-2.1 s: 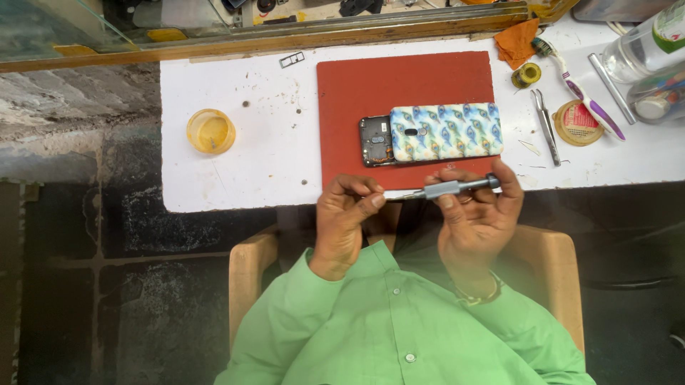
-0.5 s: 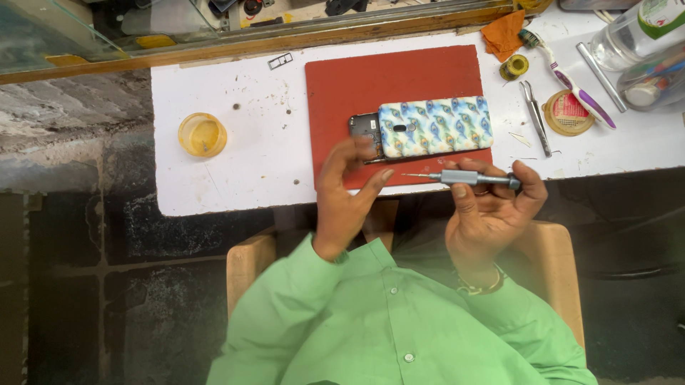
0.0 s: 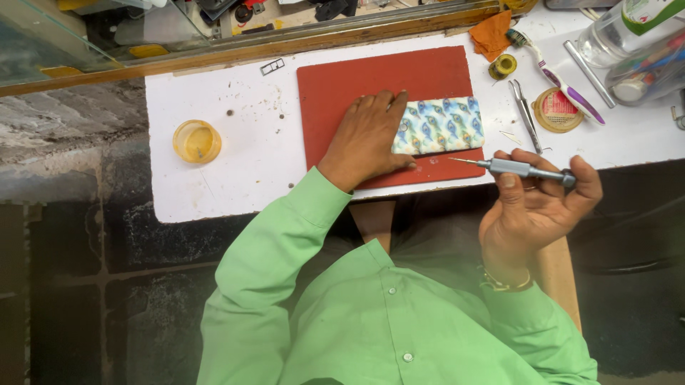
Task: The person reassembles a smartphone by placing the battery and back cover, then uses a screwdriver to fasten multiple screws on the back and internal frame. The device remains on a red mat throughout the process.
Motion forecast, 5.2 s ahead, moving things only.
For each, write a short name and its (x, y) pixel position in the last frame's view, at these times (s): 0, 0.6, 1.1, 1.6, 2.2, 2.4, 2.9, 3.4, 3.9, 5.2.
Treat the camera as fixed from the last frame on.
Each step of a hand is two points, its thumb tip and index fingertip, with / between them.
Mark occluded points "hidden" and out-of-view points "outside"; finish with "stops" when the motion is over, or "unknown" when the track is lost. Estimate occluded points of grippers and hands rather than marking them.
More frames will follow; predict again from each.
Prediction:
grey precision screwdriver: (517, 169) (541, 156) (462, 140) (407, 126) (389, 127) (388, 127) (381, 125) (381, 123) (374, 125) (368, 127)
blue and white patterned phone back cover: (430, 126) (431, 158) (422, 187) stops
left hand: (411, 168)/(402, 92) (380, 184)/(400, 163) (376, 212)/(385, 202) (373, 219)/(380, 202) (377, 219)/(383, 202) stops
right hand: (505, 171)/(568, 166) (528, 157)/(609, 148) (452, 154)/(489, 111) (407, 137)/(414, 98) (390, 139)/(388, 103) (386, 139)/(382, 101) (380, 136)/(367, 105) (379, 138)/(387, 112) (378, 150)/(375, 112) (379, 136)/(362, 108)

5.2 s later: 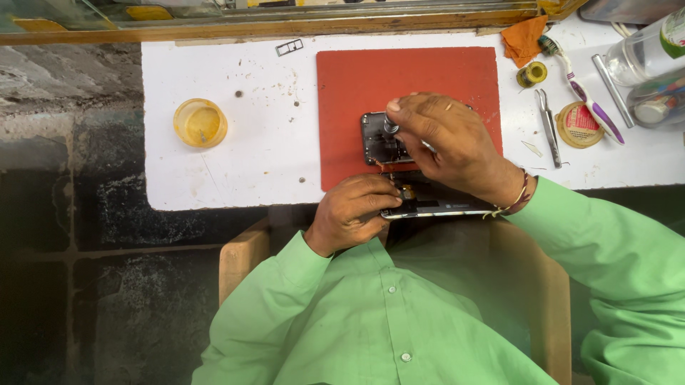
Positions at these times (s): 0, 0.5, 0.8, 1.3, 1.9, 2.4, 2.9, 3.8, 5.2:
grey precision screwdriver: (391, 126) (396, 125) (401, 124) (394, 125) (400, 124) (397, 124) (392, 123) (433, 103) (430, 97)
blue and white patterned phone back cover: (437, 198) (437, 197) (437, 197) (436, 196) (437, 196) (437, 196) (437, 197) (431, 183) (431, 183)
left hand: (387, 218)/(395, 202) (387, 218)/(395, 201) (388, 218)/(395, 202) (387, 218)/(395, 202) (386, 217)/(396, 202) (388, 216)/(396, 202) (386, 215)/(396, 201) (353, 180)/(350, 161) (283, 115)/(275, 117)
right hand: (398, 136)/(390, 106) (394, 143)/(402, 108) (394, 142)/(406, 106) (393, 146)/(399, 114) (394, 139)/(405, 106) (393, 139)/(407, 106) (393, 139)/(405, 108) (423, 118)/(475, 94) (419, 109)/(469, 82)

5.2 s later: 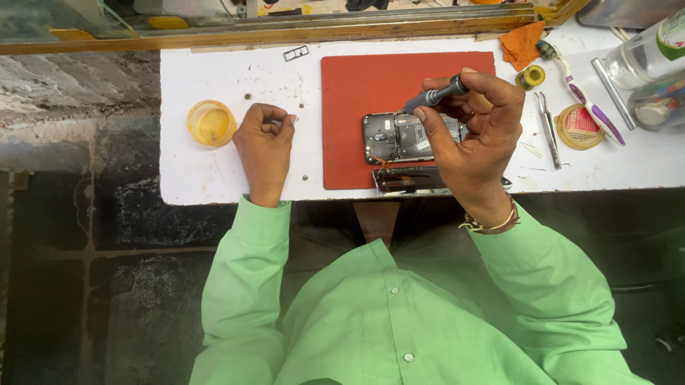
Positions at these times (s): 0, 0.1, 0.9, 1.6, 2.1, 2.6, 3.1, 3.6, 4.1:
grey precision screwdriver: (431, 97) (431, 97) (441, 97) (439, 97) (440, 97) (436, 96) (440, 86) (414, 95) (412, 96)
blue and white patterned phone back cover: (430, 181) (430, 181) (430, 181) (430, 181) (430, 181) (436, 181) (444, 179) stops
left hand: (293, 118)/(285, 121) (294, 117)/(286, 117) (376, 121)/(365, 112) (381, 123)/(366, 116) (363, 120)/(370, 116) (414, 214)/(386, 133) (420, 210)/(385, 132) stops
right hand: (421, 110)/(468, 83) (420, 111)/(468, 82) (436, 105)/(497, 76) (432, 107)/(494, 82) (435, 105)/(497, 82) (431, 107)/(490, 81) (434, 103)/(467, 63) (411, 109)/(427, 71) (410, 110)/(425, 73)

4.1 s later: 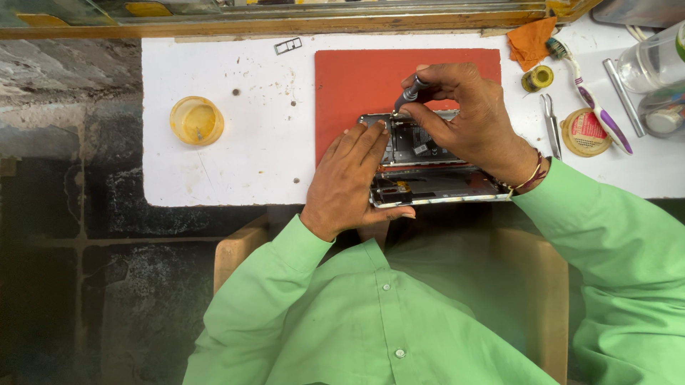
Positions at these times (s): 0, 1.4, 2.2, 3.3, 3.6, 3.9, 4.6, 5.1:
grey precision screwdriver: (409, 94) (396, 98) (404, 94) (395, 95) (401, 89) (422, 77) (424, 90) (424, 90)
left hand: (415, 219)/(381, 131) (417, 214)/(382, 133) (416, 213)/(382, 133) (416, 213)/(382, 131) (416, 212)/(381, 133) (414, 210)/(381, 130) (334, 149)/(322, 123) (292, 115)/(283, 119)
right hand: (406, 109)/(423, 70) (396, 121)/(405, 77) (397, 116)/(413, 72) (398, 111)/(408, 74) (395, 111)/(410, 70) (417, 97)/(442, 56) (413, 102)/(464, 77) (412, 102)/(462, 75)

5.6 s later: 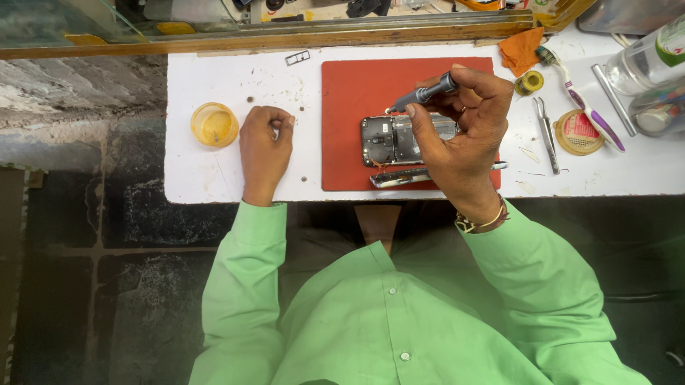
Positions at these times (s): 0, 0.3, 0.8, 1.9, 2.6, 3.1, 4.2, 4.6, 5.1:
grey precision screwdriver: (424, 94) (424, 95) (428, 98) (422, 102) (420, 101) (418, 103) (389, 107) (383, 108) (380, 111)
blue and white patterned phone back cover: (427, 174) (427, 174) (427, 174) (427, 174) (427, 174) (427, 174) (436, 183) stops
left hand: (294, 118)/(289, 120) (303, 122)/(292, 123) (325, 130)/(317, 127) (367, 129)/(354, 122) (367, 131)/(354, 126) (363, 128)/(356, 119) (393, 200)/(404, 188) (397, 205)/(406, 190) (394, 207)/(405, 190)
right hand: (412, 107)/(458, 79) (413, 107)/(459, 80) (418, 110)/(471, 84) (419, 112)/(473, 82) (414, 115)/(469, 80) (415, 114)/(466, 86) (393, 119)/(405, 82) (387, 121)/(397, 86) (384, 123)/(393, 90)

